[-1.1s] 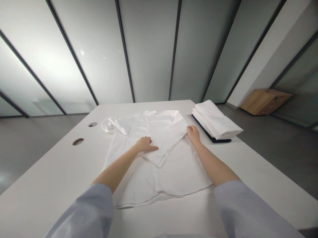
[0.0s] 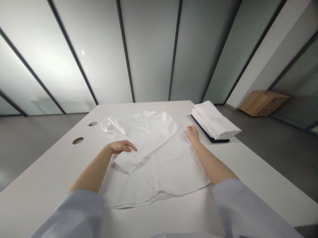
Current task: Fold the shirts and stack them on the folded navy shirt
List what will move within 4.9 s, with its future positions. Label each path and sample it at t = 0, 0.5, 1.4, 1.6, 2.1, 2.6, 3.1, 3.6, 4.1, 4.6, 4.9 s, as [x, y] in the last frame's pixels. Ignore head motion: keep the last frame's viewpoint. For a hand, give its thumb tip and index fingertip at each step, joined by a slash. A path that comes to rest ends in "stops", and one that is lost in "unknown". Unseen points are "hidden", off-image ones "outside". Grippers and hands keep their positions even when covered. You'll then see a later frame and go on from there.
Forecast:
white button-up shirt: [156, 155] [154, 155] [152, 167] [152, 167] [152, 167] [151, 165] [150, 165] [153, 159] stops
left hand: [131, 152]/[135, 151] [132, 138]/[133, 136] [145, 136]/[141, 131] [145, 139]/[141, 133] [145, 140]/[142, 134] [144, 137]/[141, 131] [144, 137]/[141, 131] [146, 135]/[141, 130] [143, 135]/[142, 132] [129, 134]/[127, 129] [122, 133]/[123, 130]
right hand: [188, 127]/[186, 129] [177, 130]/[176, 128] [174, 126]/[174, 126] [171, 122]/[171, 124] [167, 117]/[166, 118] [177, 131]/[178, 133] [165, 133]/[168, 128] [165, 131]/[166, 125] [164, 138]/[165, 133] stops

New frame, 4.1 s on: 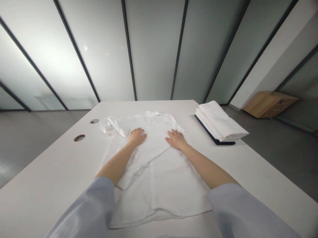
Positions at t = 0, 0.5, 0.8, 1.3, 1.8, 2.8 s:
left hand: [145, 135]/[144, 131] [131, 133]/[129, 128] [124, 131]/[125, 128] [150, 126]/[151, 127] [150, 136]/[152, 124] [143, 139]/[147, 130]
right hand: [166, 138]/[168, 133] [166, 138]/[168, 132] [166, 138]/[168, 133] [164, 130]/[161, 130] [166, 128]/[162, 125] [176, 133]/[176, 136]

